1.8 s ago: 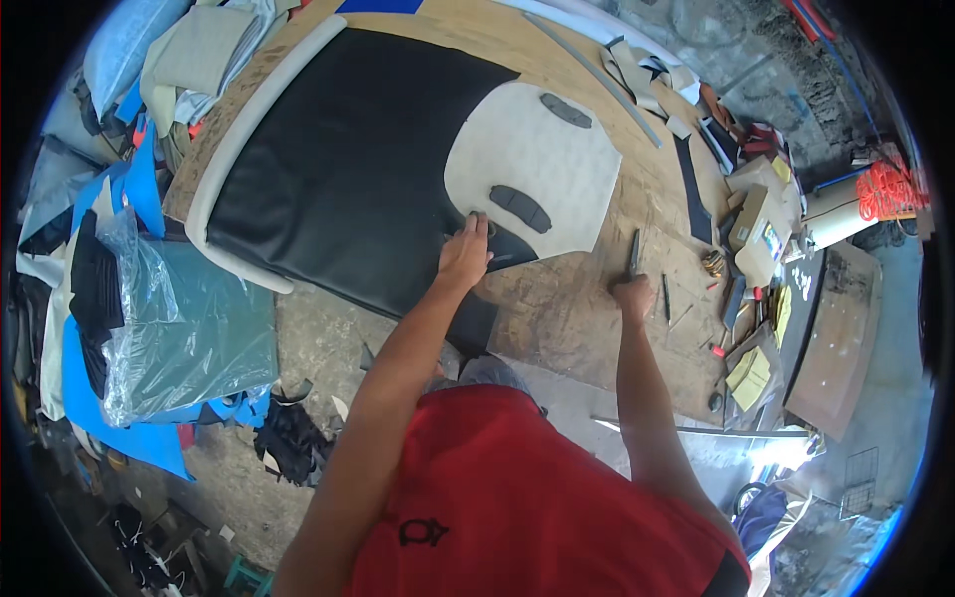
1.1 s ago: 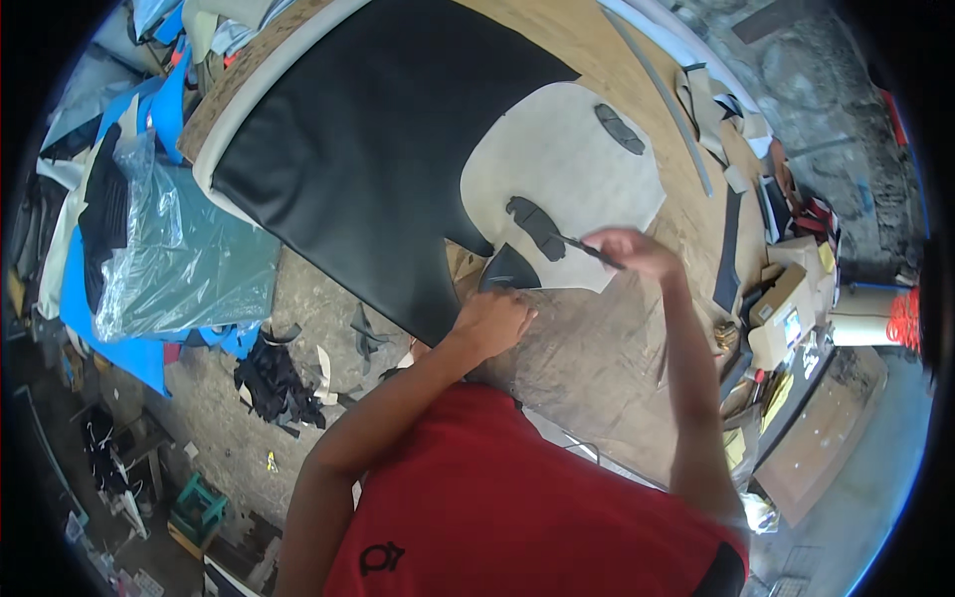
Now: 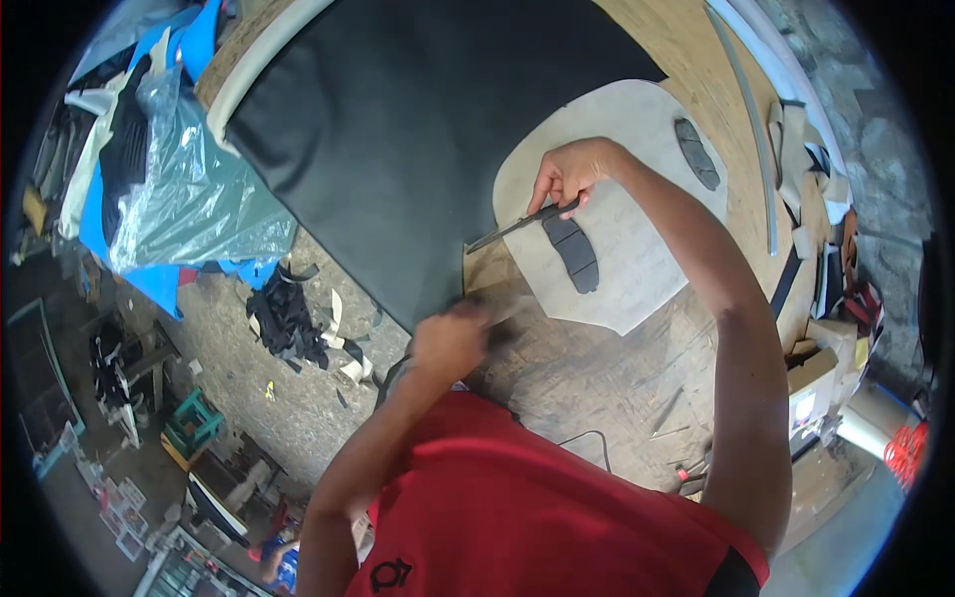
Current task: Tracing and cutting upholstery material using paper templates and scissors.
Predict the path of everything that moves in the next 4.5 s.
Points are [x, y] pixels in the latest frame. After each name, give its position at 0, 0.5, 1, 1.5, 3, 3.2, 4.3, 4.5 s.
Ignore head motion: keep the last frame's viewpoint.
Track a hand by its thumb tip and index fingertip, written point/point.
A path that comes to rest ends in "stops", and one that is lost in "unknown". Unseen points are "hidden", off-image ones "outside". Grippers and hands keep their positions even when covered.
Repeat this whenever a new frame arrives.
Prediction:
large black scissors: [525, 221] [555, 184] [486, 111] [509, 92] [527, 131] [547, 151] [618, 405] [615, 398]
black vinyl sheet on a roll: [388, 134] [410, 75] [424, 35] [454, 13] [460, 10] [462, 22] [469, 90] [469, 90]
left hand: [467, 333]/[464, 325] [491, 163]/[506, 123] [468, 120]/[498, 89] [441, 107]/[483, 86] [443, 104]/[484, 82] unknown
right hand: [570, 210]/[538, 217] [549, 233]/[536, 206] [455, 113]/[447, 108] [479, 81]/[481, 81] [492, 148]/[515, 139] [526, 185]/[543, 160] [587, 430]/[595, 422] [587, 425]/[590, 422]

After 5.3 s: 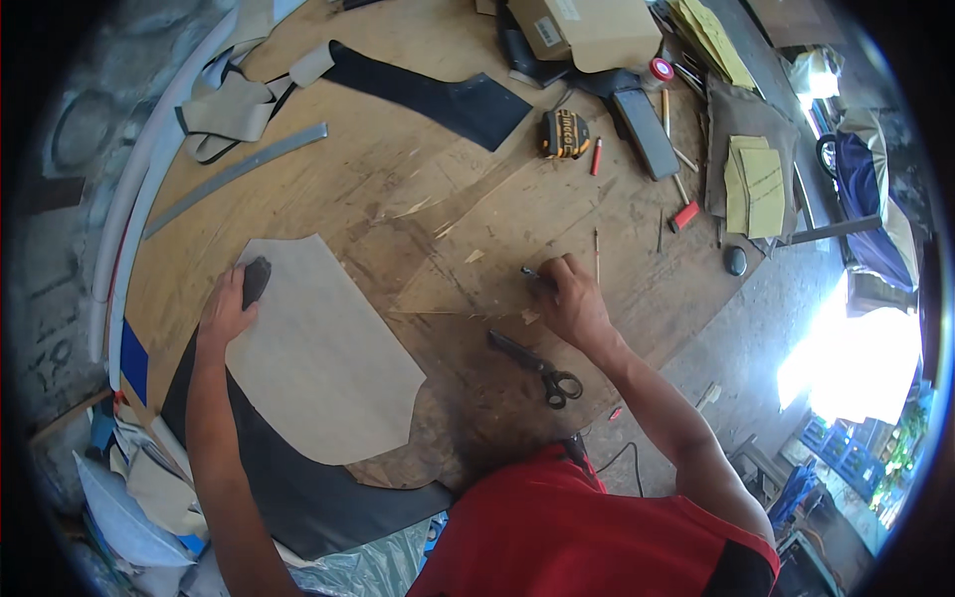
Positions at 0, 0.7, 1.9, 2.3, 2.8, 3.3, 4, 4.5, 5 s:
marking pen: [533, 273] [632, 256] [562, 329] [430, 384] [348, 332] [350, 339] [425, 306] [390, 395] [334, 392]
dark brake pad weight: [257, 279] [485, 221] [468, 228] stops
dark brake pad weight: [254, 285] [490, 230] [477, 257] hidden hidden hidden hidden hidden hidden
black vinyl panel with beige backing: [321, 351] [321, 351] [367, 351] [314, 463] [317, 475] [317, 475] [294, 465] [397, 396] [396, 394]
left hand: [251, 305]/[243, 274] [459, 242]/[465, 207] [396, 433]/[396, 426] [380, 502]/[369, 507] [408, 436]/[365, 436] unknown
right hand: [550, 287]/[550, 270] [622, 273]/[629, 261] [543, 339]/[534, 342] [415, 386]/[416, 387] [351, 344]/[348, 344] [349, 347]/[349, 345] [406, 309]/[399, 306] [383, 399]/[375, 399] [336, 398]/[333, 397]

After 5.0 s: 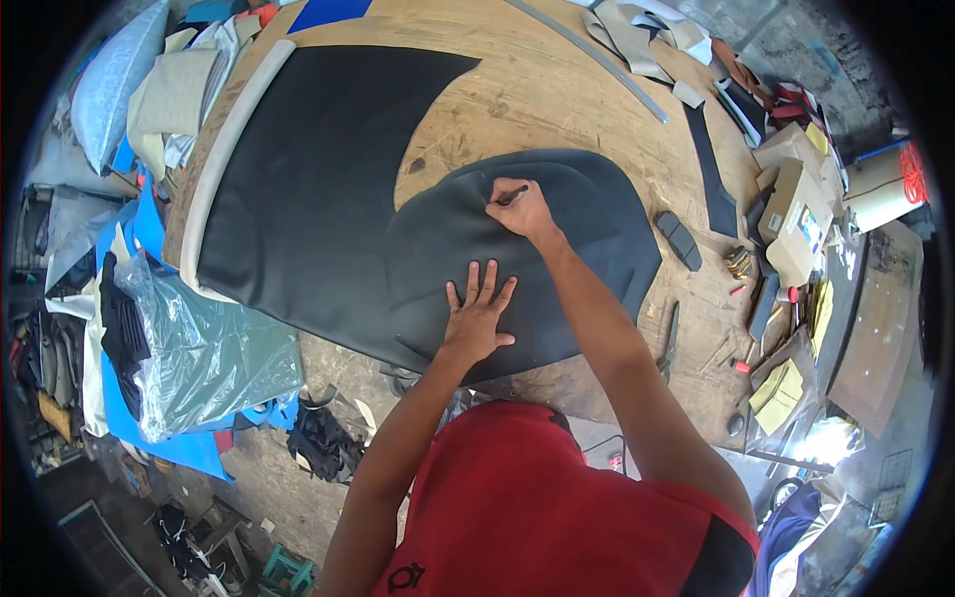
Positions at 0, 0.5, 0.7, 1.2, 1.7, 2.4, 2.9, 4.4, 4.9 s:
marking pen: [509, 196] [511, 193] [516, 193] [618, 273] hidden hidden [536, 574] [333, 237] [402, 185]
black vinyl sheet on a roll: [298, 187] [298, 187] [298, 187] [298, 187] [298, 187] [298, 187] [298, 187] [324, 170] [331, 150]
black vinyl panel with beige backing: [500, 260] [501, 258] [502, 256] [503, 260] [515, 231] [452, 258] [531, 556] hidden hidden
black vinyl panel with beige backing: [634, 224] [634, 224] [634, 224] [628, 207] [624, 198] [493, 241] [543, 592] hidden hidden
right hand: [493, 202]/[492, 198] [497, 204]/[496, 201] [509, 197]/[507, 193] [617, 269]/[632, 258] [635, 249]/[645, 249] [501, 278]/[516, 267] [526, 562]/[546, 556] [329, 226]/[338, 205] [392, 175]/[414, 151]

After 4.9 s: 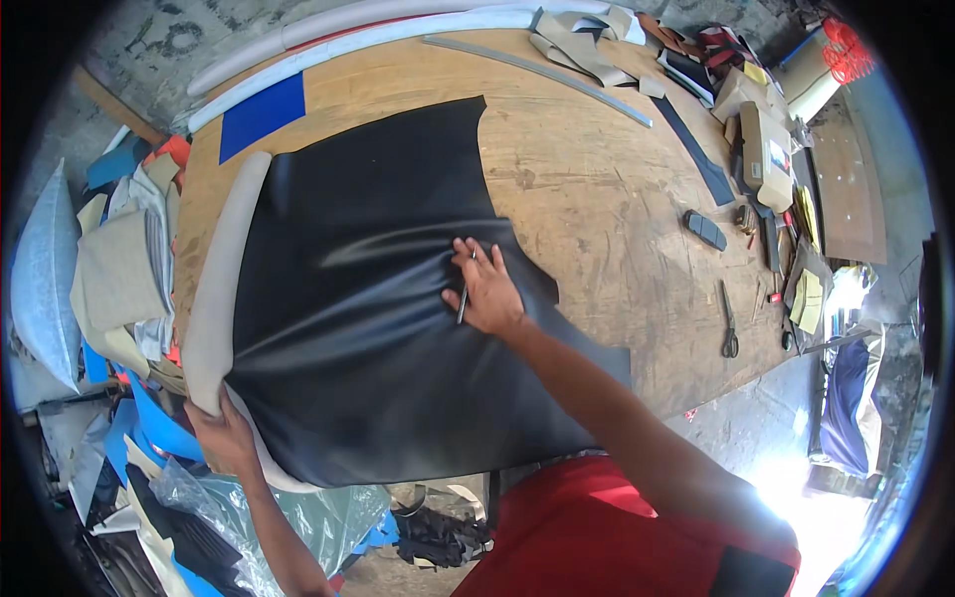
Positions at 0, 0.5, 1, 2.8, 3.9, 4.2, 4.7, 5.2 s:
marking pen: [464, 298] [510, 150] [520, 111] [551, 247] [524, 280] [515, 290] [523, 383] [522, 416]
black vinyl sheet on a roll: [380, 298] [430, 239] [424, 272] [397, 236] [385, 250] [364, 276] [369, 304] [387, 277]
left hand: [218, 386]/[199, 389] [273, 173]/[246, 185] [276, 177]/[254, 179] [249, 304]/[226, 299] [248, 176]/[226, 173] [319, 370]/[276, 350] [357, 411]/[302, 381] [386, 437]/[331, 395]
right hand: [449, 293]/[458, 258] [491, 145]/[503, 113] [503, 112]/[507, 85] [538, 235]/[544, 204] [568, 157]/[569, 131] [499, 287]/[496, 259] [509, 403]/[503, 358] [506, 432]/[506, 397]

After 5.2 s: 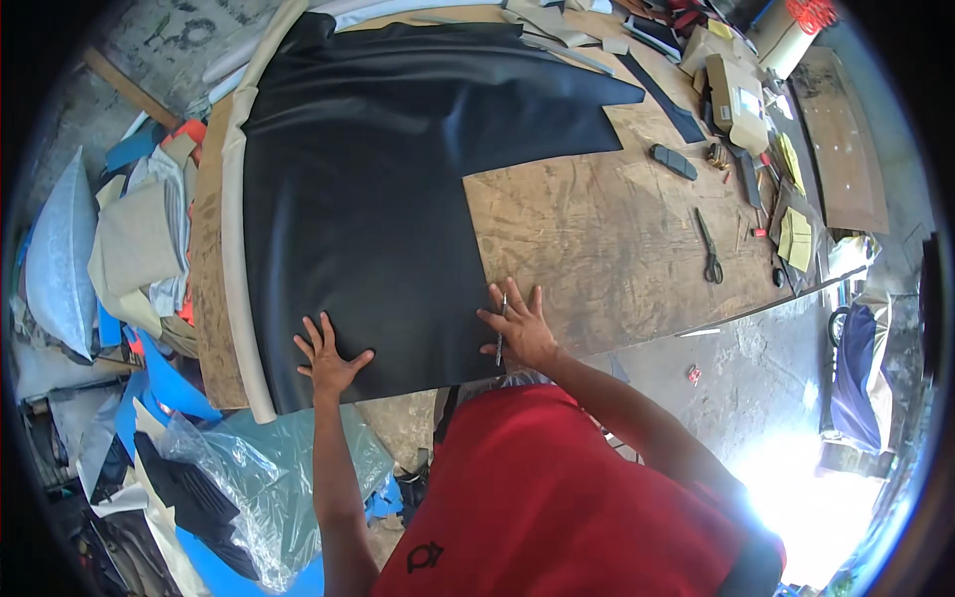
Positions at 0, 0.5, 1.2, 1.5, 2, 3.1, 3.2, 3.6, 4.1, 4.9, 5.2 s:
marking pen: [501, 330] [540, 254] [553, 163] [551, 174] [553, 231] [577, 289] [574, 285] [592, 305] [613, 281] [496, 25] outside
black vinyl sheet on a roll: [373, 194] [386, 180] [397, 156] [385, 181] [392, 199] [423, 214] [419, 213] [433, 201] [434, 186] [429, 137] [434, 124]
left hand: [373, 357]/[323, 316] [376, 366]/[330, 322] [256, 338]/[228, 313] [248, 348]/[221, 322] [240, 397]/[222, 380] [236, 392]/[220, 387] [245, 358]/[217, 346] [324, 358]/[277, 328] [304, 340]/[270, 324] [281, 188]/[265, 173] [284, 181]/[268, 168]
right hand: [486, 347]/[484, 309] [523, 259]/[537, 235] [540, 160]/[551, 139] [537, 173]/[548, 145] [539, 234]/[546, 198] [564, 285]/[576, 251] [560, 284]/[572, 249] [580, 303]/[593, 268] [602, 271]/[611, 273] [502, 20]/[501, 16] outside

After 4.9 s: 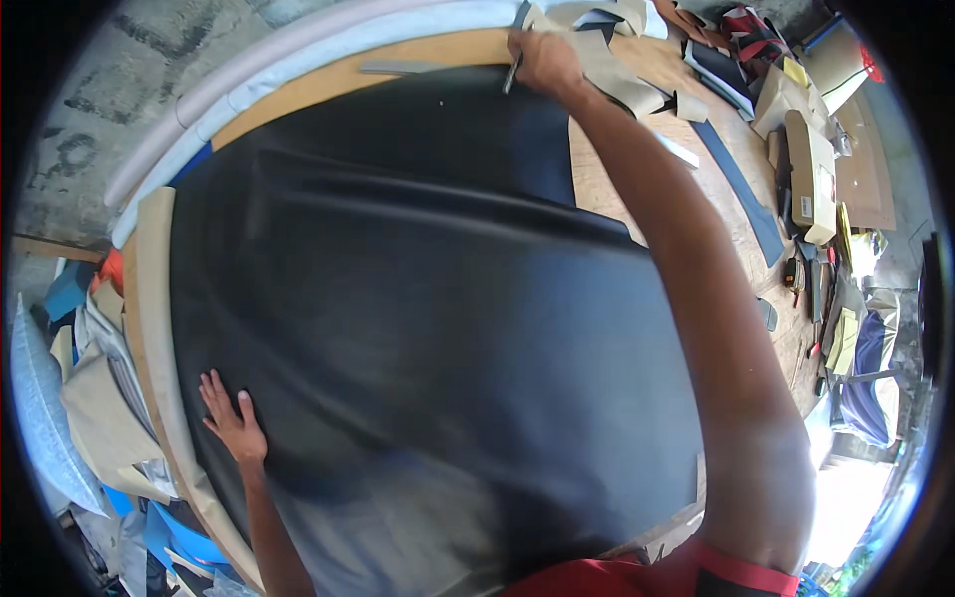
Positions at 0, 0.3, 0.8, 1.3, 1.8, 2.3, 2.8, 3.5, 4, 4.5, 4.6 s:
marking pen: [512, 72] [510, 15] [658, 480] [674, 465] [688, 473] [685, 481] [680, 489] [653, 502] [664, 510] [784, 405] [782, 386]
black vinyl sheet on a roll: [433, 321] [438, 300] [485, 404] [487, 476] [463, 494] [464, 492] [437, 519] [446, 506] [476, 506] [527, 498] [535, 482]
left hand: [244, 393]/[216, 373] [244, 383]/[217, 364] [294, 486]/[259, 471] [350, 567]/[308, 556] [276, 562]/[252, 559] [290, 584]/[275, 581] [268, 548]/[244, 543] [250, 544]/[226, 533] [303, 514]/[264, 513] [609, 489]/[591, 473] [632, 484]/[617, 470]
right hand: [522, 63]/[521, 55] [531, 14]/[536, 11] [651, 468]/[681, 438] [668, 459]/[687, 437] [689, 472]/[693, 465] [690, 510]/[693, 503] [670, 488]/[696, 465] [646, 499]/[676, 472] [661, 511]/[677, 489] [779, 415]/[780, 408] [784, 390]/[782, 386]

